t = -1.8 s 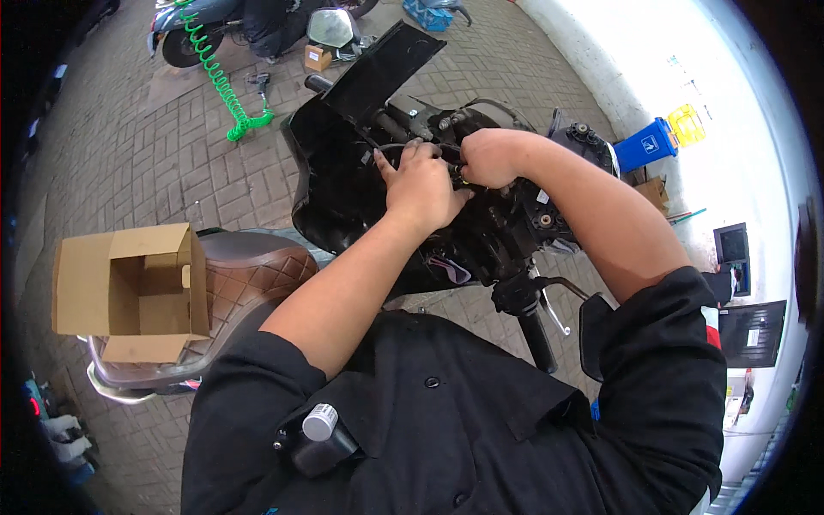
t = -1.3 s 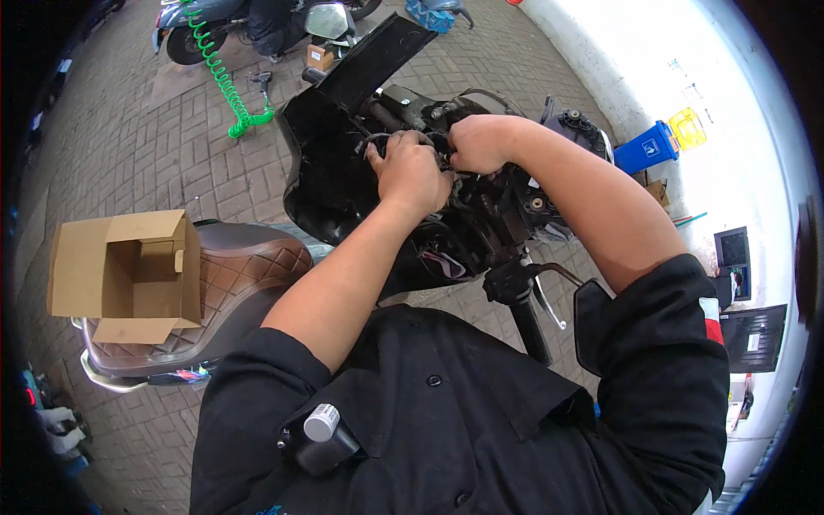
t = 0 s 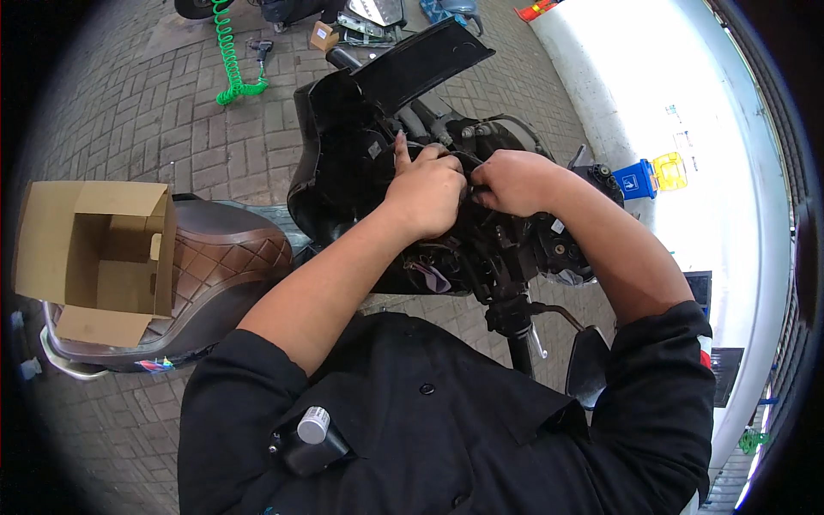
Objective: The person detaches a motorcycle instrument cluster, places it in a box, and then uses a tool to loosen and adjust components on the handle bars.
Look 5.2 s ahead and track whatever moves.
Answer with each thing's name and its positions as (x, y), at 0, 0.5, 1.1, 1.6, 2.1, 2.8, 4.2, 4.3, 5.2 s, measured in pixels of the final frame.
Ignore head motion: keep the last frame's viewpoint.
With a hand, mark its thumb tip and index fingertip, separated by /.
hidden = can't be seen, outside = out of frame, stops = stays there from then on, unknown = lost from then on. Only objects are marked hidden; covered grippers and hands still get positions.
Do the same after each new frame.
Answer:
black instrument cluster with yellow connector: (570, 236) (571, 233) (577, 237) (579, 217) (394, 208) (79, 241) (133, 290) (137, 285) (143, 321)
left hand: (451, 200)/(454, 192) (449, 194)/(459, 185) (448, 196)/(451, 194) (445, 195)/(447, 180) (485, 194)/(492, 176) unknown
right hand: (487, 199)/(491, 188) (495, 205)/(491, 193) (515, 190)/(516, 180) (610, 152)/(604, 149) unknown

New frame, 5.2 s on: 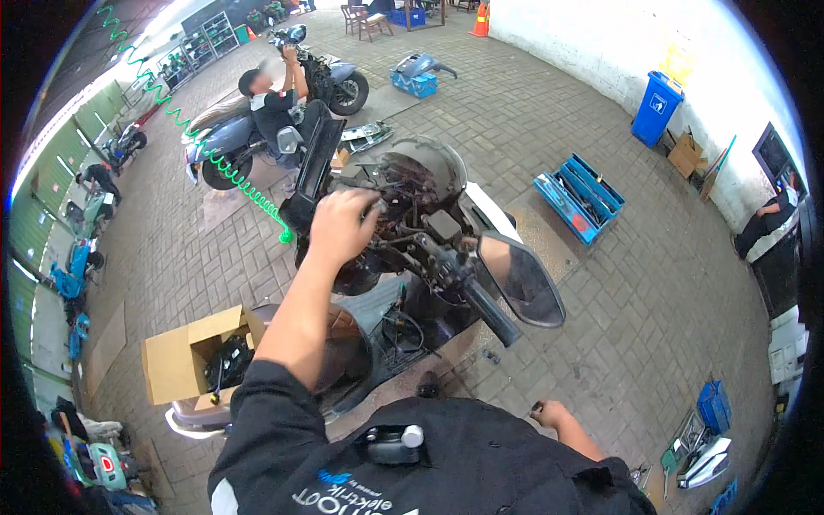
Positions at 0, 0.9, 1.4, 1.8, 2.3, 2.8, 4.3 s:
left hand: (376, 213)/(375, 197) (379, 178)/(389, 166) (350, 178)/(347, 170) (371, 185)/(377, 160) (374, 285)/(360, 257) (408, 453)/(400, 455) (568, 256)/(558, 255)
right hand: (529, 414)/(535, 409) (551, 393)/(554, 392) (616, 414)/(621, 411) (599, 376)/(601, 373) (594, 364)/(598, 361) (545, 377)/(545, 368) (640, 266)/(639, 267)

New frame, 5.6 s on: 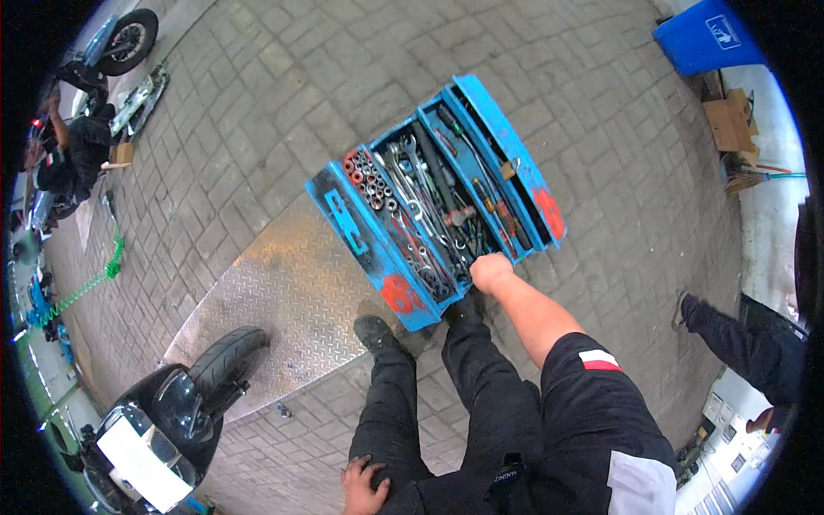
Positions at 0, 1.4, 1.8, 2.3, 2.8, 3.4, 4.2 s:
black T-handle socket wrench: hidden outside outside outside outside (136, 504) (131, 495)
left hand: (390, 482)/(381, 466) outside outside outside outside (144, 512)/(144, 505) (136, 494)/(134, 489)
right hand: (479, 276)/(482, 277) outside outside outside outside (134, 507)/(133, 503) (126, 493)/(128, 488)

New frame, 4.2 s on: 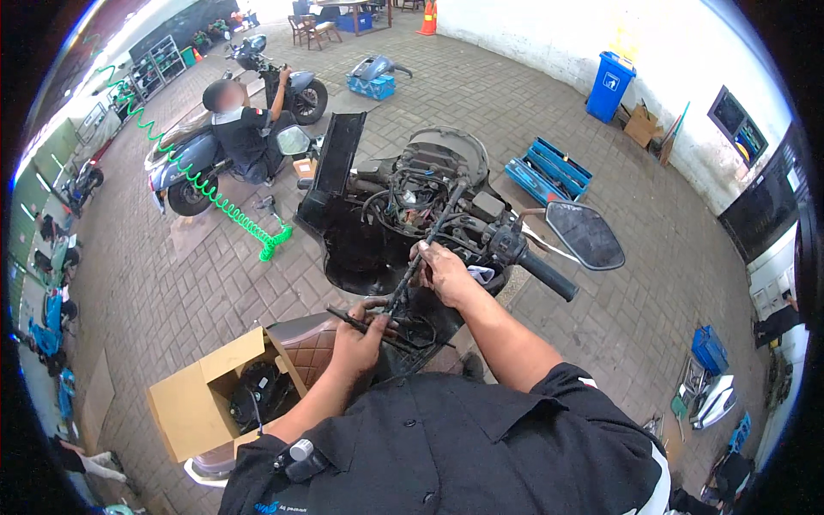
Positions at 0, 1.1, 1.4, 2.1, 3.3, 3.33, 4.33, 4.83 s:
black T-handle socket wrench: (420, 257) (425, 248) (430, 253) (434, 248) (441, 248) (440, 248) (438, 245) (436, 252)
left hand: (382, 315)/(383, 303) (393, 309)/(362, 264) (388, 332)/(367, 294) (412, 323)/(389, 319) (419, 340)/(414, 328) (415, 339)/(412, 325) (402, 335)/(403, 320) (406, 337)/(405, 321)
right hand: (421, 241)/(410, 255) (392, 303)/(369, 312) (395, 319)/(371, 327) (403, 311)/(396, 343) (451, 324)/(450, 327) (448, 310)/(446, 319) (423, 267)/(422, 272) (424, 267)/(422, 274)

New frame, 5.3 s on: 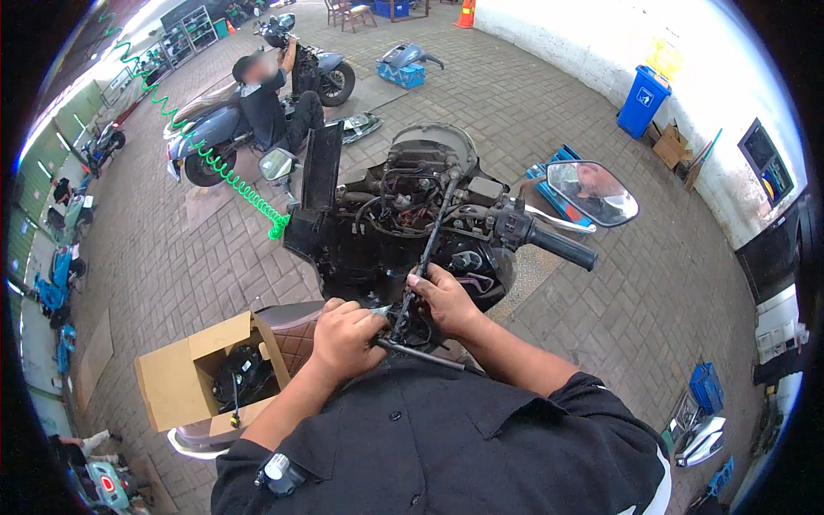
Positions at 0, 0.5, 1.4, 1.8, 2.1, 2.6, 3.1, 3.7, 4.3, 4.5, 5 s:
black T-handle socket wrench: (426, 254) (424, 251) (424, 243) (433, 229) (437, 226) (437, 232) (437, 224) (434, 227) (408, 241) stops
left hand: (376, 343)/(380, 328) (375, 335)/(378, 322) (403, 328)/(387, 285) (396, 351)/(402, 337) (418, 354)/(425, 339) (424, 366)/(439, 352) (433, 350)/(447, 336) (418, 334)/(427, 317) (355, 339)/(294, 318) (373, 352)/(365, 315) (358, 311)/(382, 327)
right hand: (408, 273)/(407, 281) (405, 270)/(403, 275) (399, 350)/(416, 311) (395, 342)/(412, 342) (404, 331)/(427, 338) (403, 336)/(431, 341) (342, 326)/(367, 342) (374, 323)/(384, 300) (396, 263)/(381, 274) (395, 256)/(387, 268) (410, 246)/(389, 260)

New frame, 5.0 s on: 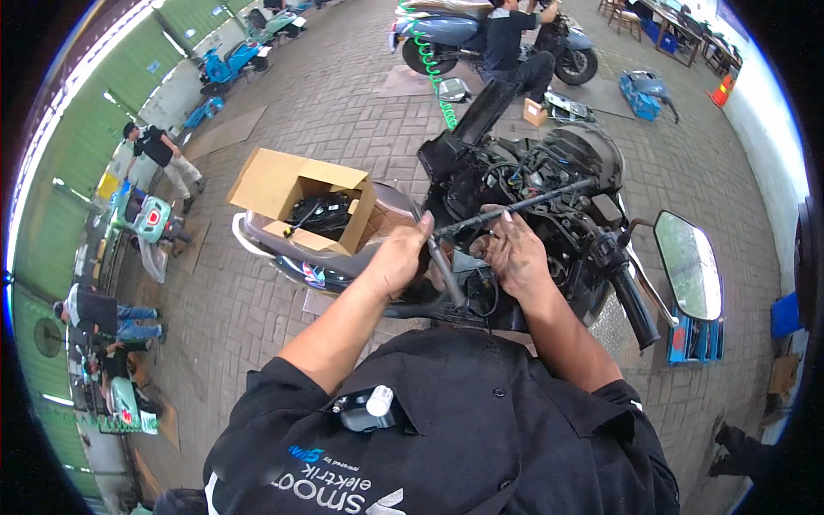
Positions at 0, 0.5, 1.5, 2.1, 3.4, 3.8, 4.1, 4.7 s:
black T-handle socket wrench: (506, 210) (508, 219) (511, 205) (490, 191) (513, 210) (506, 209) stops
left hand: (431, 223)/(440, 252) (435, 268)/(429, 243) (497, 180)/(504, 155) (524, 189)/(516, 180) (423, 244)/(420, 252) (425, 251)/(431, 234) (402, 248)/(384, 213) (415, 254)/(417, 219)
right hand: (510, 211)/(487, 209) (508, 217)/(489, 220) (491, 205)/(473, 201) (471, 193)/(465, 185) (510, 206)/(501, 208) (507, 203)/(495, 200) (504, 202)/(494, 209) (500, 203)/(491, 206)

